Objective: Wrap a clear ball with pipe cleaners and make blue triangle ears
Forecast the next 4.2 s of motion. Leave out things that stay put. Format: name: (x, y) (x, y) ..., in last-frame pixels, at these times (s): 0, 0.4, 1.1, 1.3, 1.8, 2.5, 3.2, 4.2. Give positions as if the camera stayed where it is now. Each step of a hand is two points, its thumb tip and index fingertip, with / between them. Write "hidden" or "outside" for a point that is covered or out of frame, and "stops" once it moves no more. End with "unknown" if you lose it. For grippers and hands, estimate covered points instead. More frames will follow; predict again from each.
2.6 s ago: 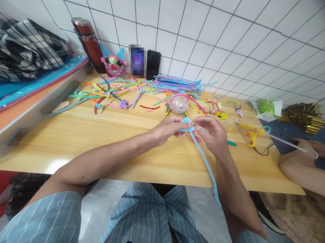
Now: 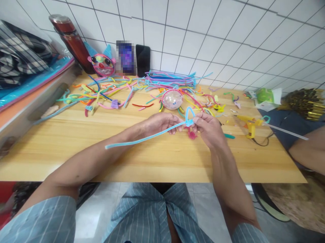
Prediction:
light blue pipe cleaner with triangle end: (188, 122) (186, 119) (182, 116) (180, 114) (183, 117) (187, 123) (188, 127) (183, 124)
left hand: (181, 121)/(183, 126) (188, 122)/(185, 122) (186, 119)/(182, 123) (185, 116)/(179, 124) (189, 129)/(178, 134) (187, 132)/(183, 135) (182, 130)/(181, 134) (183, 118)/(179, 123)
right hand: (189, 118)/(193, 122) (188, 116)/(191, 119) (187, 117)/(188, 122) (184, 119)/(186, 124) (178, 122)/(180, 120) (182, 127)/(183, 124) (184, 121)/(188, 124) (184, 127)/(184, 125)

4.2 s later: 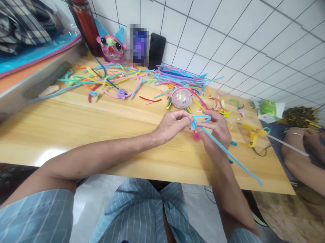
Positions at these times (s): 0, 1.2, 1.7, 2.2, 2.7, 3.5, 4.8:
left hand: (196, 119)/(190, 123) (200, 115)/(191, 121) (196, 117)/(191, 121) (204, 118)/(191, 123) (202, 116)/(189, 123) (202, 121)/(188, 129) (197, 123)/(190, 123)
right hand: (195, 128)/(195, 126) (202, 124)/(201, 126) (197, 122)/(201, 124) (194, 123)/(200, 125) (196, 123)/(201, 123) (194, 122)/(199, 124) (193, 121)/(195, 122)

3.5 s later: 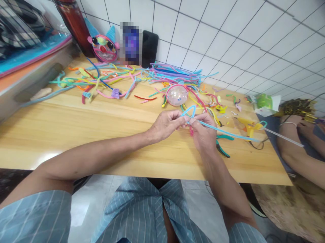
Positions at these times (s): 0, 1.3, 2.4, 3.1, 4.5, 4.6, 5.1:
left hand: (195, 117)/(183, 126) (192, 120)/(185, 120) (195, 126)/(187, 126) (197, 123)/(188, 124) (198, 124)/(190, 125) (198, 125)/(190, 126) (195, 129)/(188, 129)
right hand: (189, 118)/(194, 121) (188, 118)/(191, 119) (191, 119)/(192, 121) (196, 121)/(191, 120) (195, 120)/(194, 119) (194, 120)/(194, 119) (194, 116)/(196, 122)

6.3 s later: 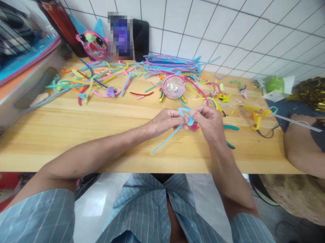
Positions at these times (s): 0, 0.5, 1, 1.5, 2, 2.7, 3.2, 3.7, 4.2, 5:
light blue pipe cleaner with triangle end: (188, 119) (188, 119) (189, 119) (191, 117) (193, 118) (191, 114) (190, 113) stops
left hand: (194, 123)/(187, 126) (189, 120)/(186, 124) (186, 118)/(185, 123) (187, 121)/(188, 122) (189, 119)/(186, 122) (191, 117)/(183, 119) (191, 115)/(183, 119) stops

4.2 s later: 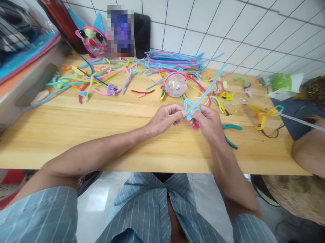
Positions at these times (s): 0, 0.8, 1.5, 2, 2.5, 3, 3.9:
right hand: (188, 108)/(189, 116) (192, 105)/(191, 116) (193, 103)/(197, 113) (192, 104)/(196, 111) (192, 107)/(194, 109) stops

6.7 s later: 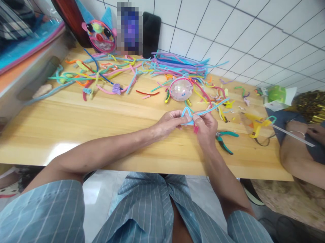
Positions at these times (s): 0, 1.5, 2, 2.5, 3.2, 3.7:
left hand: (196, 119)/(188, 120) (192, 117)/(187, 121) (197, 117)/(190, 119) (199, 119)/(185, 114) (197, 118)/(192, 118) (198, 119)/(191, 117)

